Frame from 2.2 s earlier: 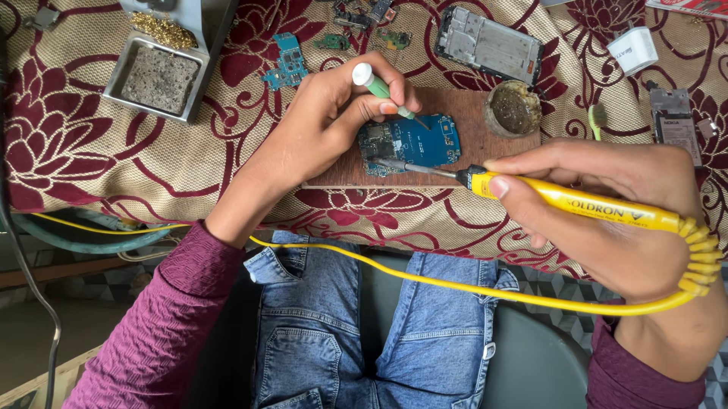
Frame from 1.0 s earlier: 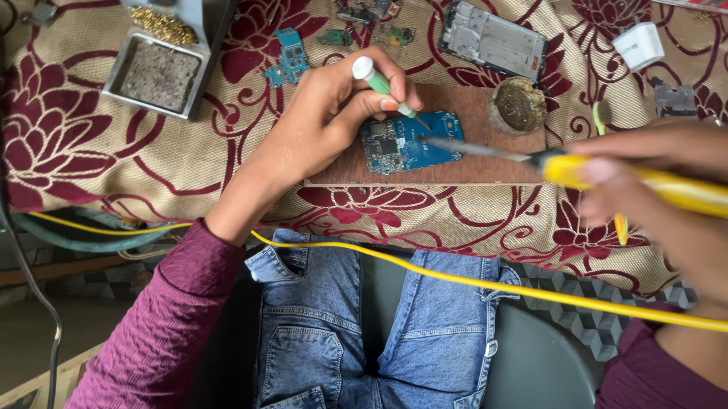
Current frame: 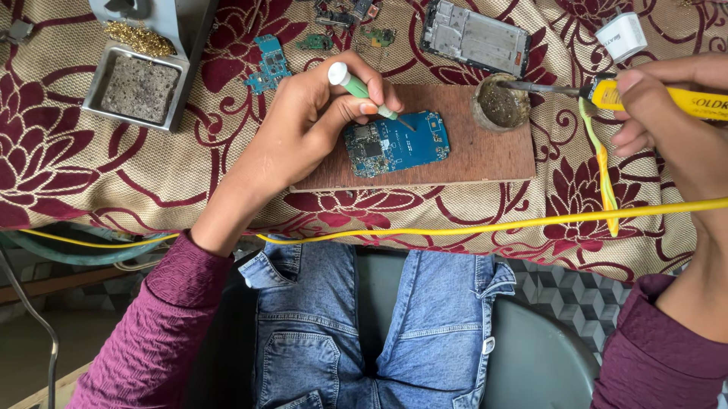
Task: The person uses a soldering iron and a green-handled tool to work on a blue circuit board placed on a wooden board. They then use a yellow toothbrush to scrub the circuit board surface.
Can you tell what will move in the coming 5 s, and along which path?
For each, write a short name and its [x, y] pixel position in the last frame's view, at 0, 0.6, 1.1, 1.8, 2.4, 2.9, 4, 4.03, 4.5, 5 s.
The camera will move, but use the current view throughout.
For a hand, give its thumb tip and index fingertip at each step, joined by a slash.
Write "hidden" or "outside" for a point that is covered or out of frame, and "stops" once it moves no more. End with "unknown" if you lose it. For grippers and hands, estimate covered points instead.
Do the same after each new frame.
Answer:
yellow soldering iron: [671, 100] [640, 158] [562, 164] [539, 192] [524, 216] [524, 212] [522, 217] stops
right hand: [627, 71]/[627, 69] [621, 139]/[610, 135] [533, 141]/[521, 132] [502, 171]/[501, 159] [478, 199]/[481, 191] [478, 201]/[482, 190] [473, 204]/[483, 196] [474, 204]/[483, 195] stops

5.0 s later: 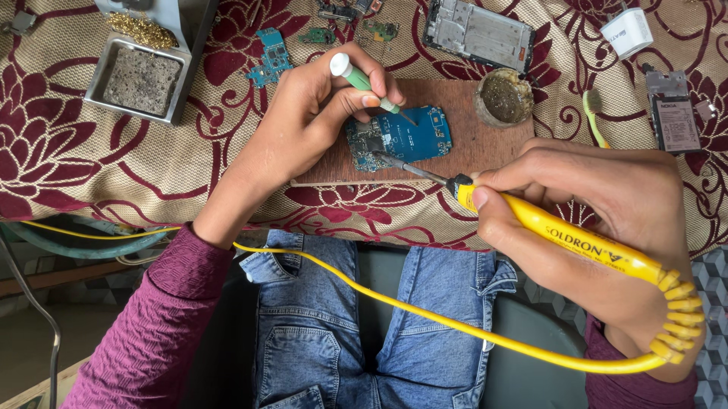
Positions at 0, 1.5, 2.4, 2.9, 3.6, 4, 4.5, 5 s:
yellow soldering iron: [526, 214] [662, 111] [558, 193] [555, 193] [545, 208] [608, 204] [671, 101] [656, 105]
right hand: [481, 204]/[485, 191] [630, 89]/[629, 86] [514, 169]/[502, 155] [513, 171]/[503, 159] [493, 194]/[483, 171] [561, 190]/[556, 175] [646, 86]/[641, 90] [617, 82]/[611, 86]

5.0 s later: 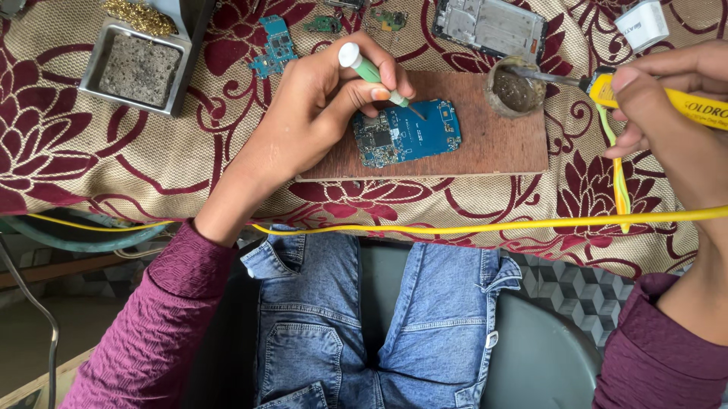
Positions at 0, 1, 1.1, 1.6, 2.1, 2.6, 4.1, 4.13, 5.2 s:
yellow soldering iron: [669, 100] [665, 103] [664, 104] [668, 108] [668, 103] [657, 107] [601, 162] [602, 162] [590, 169]
right hand: [629, 75]/[622, 79] [636, 81]/[620, 81] [631, 76]/[621, 79] [606, 81]/[594, 108] [633, 80]/[618, 82] [631, 89]/[623, 77] [567, 145]/[555, 139] [566, 142]/[553, 136] [553, 150]/[540, 144]

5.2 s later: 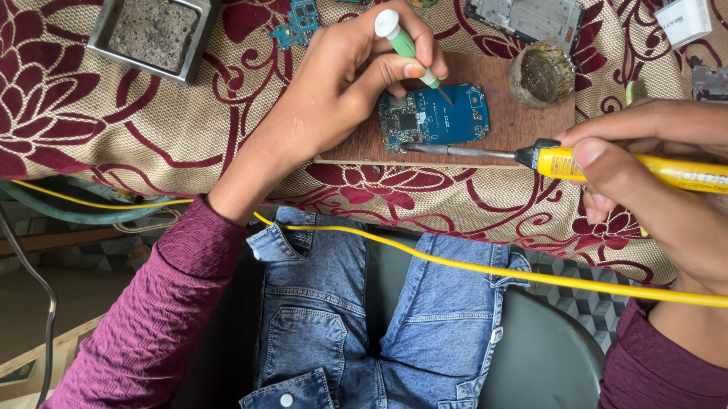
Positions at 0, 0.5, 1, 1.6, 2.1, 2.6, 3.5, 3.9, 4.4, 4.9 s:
yellow soldering iron: [620, 167] [617, 176] [611, 167] [586, 204] [584, 204] [579, 215] [553, 215] [566, 190] [592, 186] [654, 169]
green screwdriver with white cap: [411, 56] [413, 54] [409, 55] [404, 55] [403, 55] [402, 59] [380, 64] [382, 58] [391, 54] [388, 54]
left hand: [420, 60]/[420, 64] [421, 58]/[421, 65] [416, 59]/[418, 65] [414, 58]/[413, 67] [412, 61]/[414, 66] [409, 65]/[414, 66] [385, 67]/[393, 67] [386, 62]/[396, 61] [396, 59]/[406, 57] [391, 59]/[401, 56]
right hand: [582, 145]/[568, 138] [575, 161]/[564, 145] [563, 150]/[555, 137] [534, 195]/[539, 180] [536, 198]/[556, 195] [529, 208]/[545, 202] [500, 216]/[526, 209] [509, 185]/[530, 187] [541, 167]/[527, 146] [582, 167]/[568, 153]

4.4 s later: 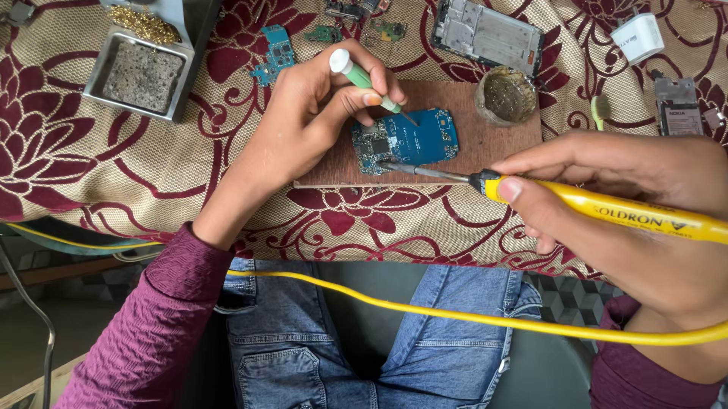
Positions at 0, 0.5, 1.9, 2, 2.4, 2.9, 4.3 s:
yellow soldering iron: [562, 199] [628, 178] [657, 133] [654, 130] [659, 134] [652, 136] [658, 172]
right hand: [513, 183]/[499, 162] [560, 179]/[547, 166] [619, 103]/[621, 130] [615, 95]/[616, 124] [618, 102]/[625, 132] [610, 103]/[617, 128] [603, 153]/[579, 174]

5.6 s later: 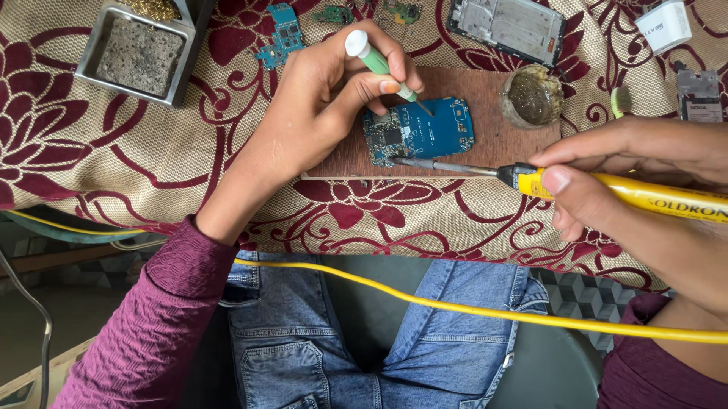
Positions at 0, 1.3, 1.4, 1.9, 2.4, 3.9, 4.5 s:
yellow soldering iron: [597, 187] [580, 191] [577, 193] [578, 198] [581, 194] [654, 158] [694, 101]
left hand: [390, 74]/[401, 74] [393, 77]/[402, 76] [391, 77]/[402, 75] [392, 74]/[396, 72] [386, 67]/[394, 60] stops
right hand: [559, 176]/[540, 158] [523, 173]/[527, 159] [520, 175]/[524, 162] [522, 182]/[527, 167] [527, 180]/[529, 168] [605, 151]/[595, 141] [668, 82]/[656, 84]

